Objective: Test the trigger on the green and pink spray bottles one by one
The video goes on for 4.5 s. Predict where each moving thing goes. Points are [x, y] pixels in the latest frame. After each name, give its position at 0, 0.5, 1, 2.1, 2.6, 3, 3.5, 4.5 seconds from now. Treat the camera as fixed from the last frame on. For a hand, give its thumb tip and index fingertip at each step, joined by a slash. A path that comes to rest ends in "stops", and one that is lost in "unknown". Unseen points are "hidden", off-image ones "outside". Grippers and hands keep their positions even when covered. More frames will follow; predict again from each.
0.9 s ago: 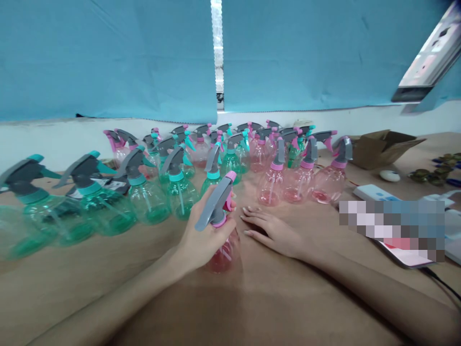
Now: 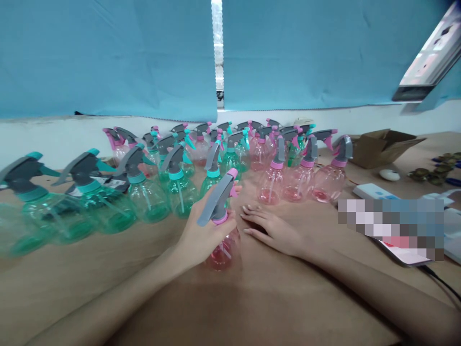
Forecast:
pink spray bottle: [220, 230] [221, 229] [221, 229] [220, 230] [221, 230] [222, 229] [222, 229] [269, 228]
left hand: [232, 213]/[233, 183] [233, 212]/[234, 185] [233, 212]/[235, 184] [230, 215]/[236, 200] [230, 215]/[235, 185] [232, 213]/[235, 186] [231, 211]/[234, 187] [287, 234]/[264, 180]

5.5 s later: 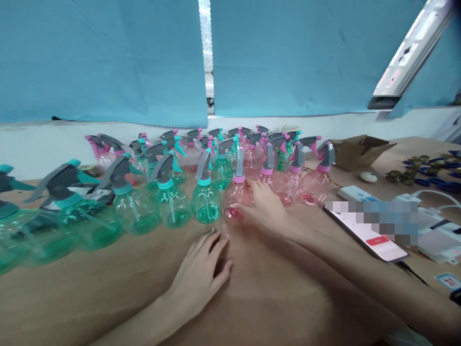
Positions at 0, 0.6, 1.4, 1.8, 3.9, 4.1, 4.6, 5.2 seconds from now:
pink spray bottle: [266, 174] [266, 174] [266, 182] [277, 217] [208, 258] [209, 254] stops
left hand: [228, 262]/[228, 239] [228, 261]/[229, 240] [225, 256]/[230, 241] [247, 247]/[246, 227] [216, 232]/[221, 227] [219, 226]/[223, 212] [225, 229]/[226, 203] [222, 235]/[225, 209]
right hand: [234, 203]/[243, 182] [238, 202]/[246, 176] [256, 182]/[269, 175] [262, 222]/[277, 205] [236, 262]/[227, 232] stops

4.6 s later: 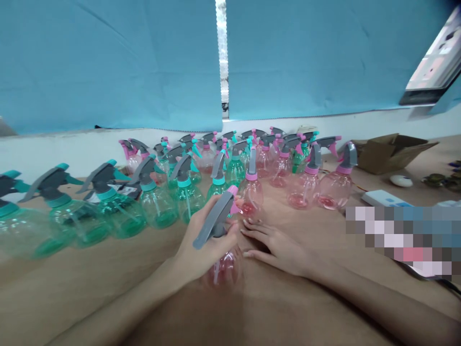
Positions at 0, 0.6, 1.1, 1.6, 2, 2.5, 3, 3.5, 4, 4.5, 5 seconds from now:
left hand: [238, 224]/[239, 199] [235, 230]/[239, 205] [235, 229]/[238, 204] [232, 226]/[235, 207] [231, 227]/[234, 208] [232, 226]/[235, 211] [230, 228]/[232, 217] [231, 225]/[234, 213] [233, 223]/[235, 208] stops

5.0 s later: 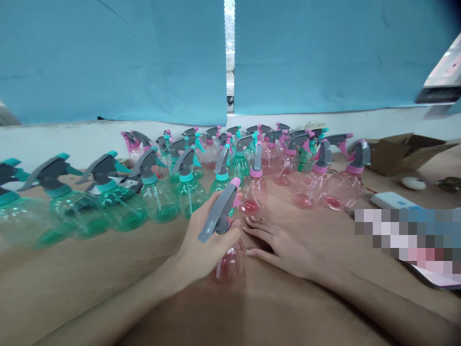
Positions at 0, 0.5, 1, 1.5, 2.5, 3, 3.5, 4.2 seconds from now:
left hand: [235, 221]/[238, 204] [233, 222]/[240, 199] [233, 223]/[241, 191] stops

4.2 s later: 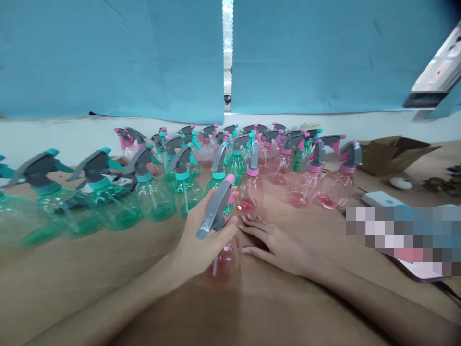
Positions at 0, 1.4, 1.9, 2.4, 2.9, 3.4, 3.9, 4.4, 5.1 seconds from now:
pink spray bottle: [221, 237] [220, 238] [221, 237] [221, 237] [221, 236] [220, 239] [222, 237] [229, 236] [287, 218]
left hand: [233, 217]/[235, 189] [230, 219]/[236, 193] [232, 221]/[235, 207] [233, 220]/[236, 203] [231, 219]/[235, 205] [230, 224]/[236, 210] [232, 219]/[236, 201] [239, 216]/[240, 202] [309, 215]/[292, 174]
right hand: [246, 254]/[239, 226] [248, 251]/[244, 218] [247, 250]/[237, 228] [247, 250]/[239, 226] [247, 250]/[239, 226] [247, 250]/[239, 226] [247, 252]/[239, 226] [245, 288]/[236, 231] [279, 250]/[278, 214]

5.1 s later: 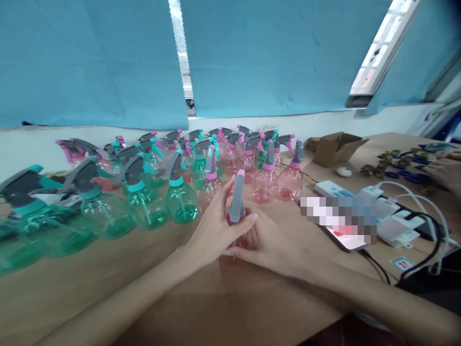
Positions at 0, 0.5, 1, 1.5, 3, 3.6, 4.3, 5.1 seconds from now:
pink spray bottle: [236, 221] [247, 189] [241, 180] stops
pink spray bottle: [266, 176] [266, 176] [266, 176] [266, 176] [223, 227] [166, 250] stops
left hand: [253, 216]/[240, 179] [217, 234]/[219, 220] [219, 226]/[221, 214] [236, 222]/[239, 215] [235, 215]/[231, 199] [165, 229]/[169, 219] unknown
right hand: [228, 253]/[230, 218] [244, 201]/[250, 184] [238, 191]/[247, 180] [274, 181]/[275, 176] [206, 262]/[216, 226] [188, 279]/[190, 240] [206, 272]/[199, 238] [208, 269]/[200, 236]

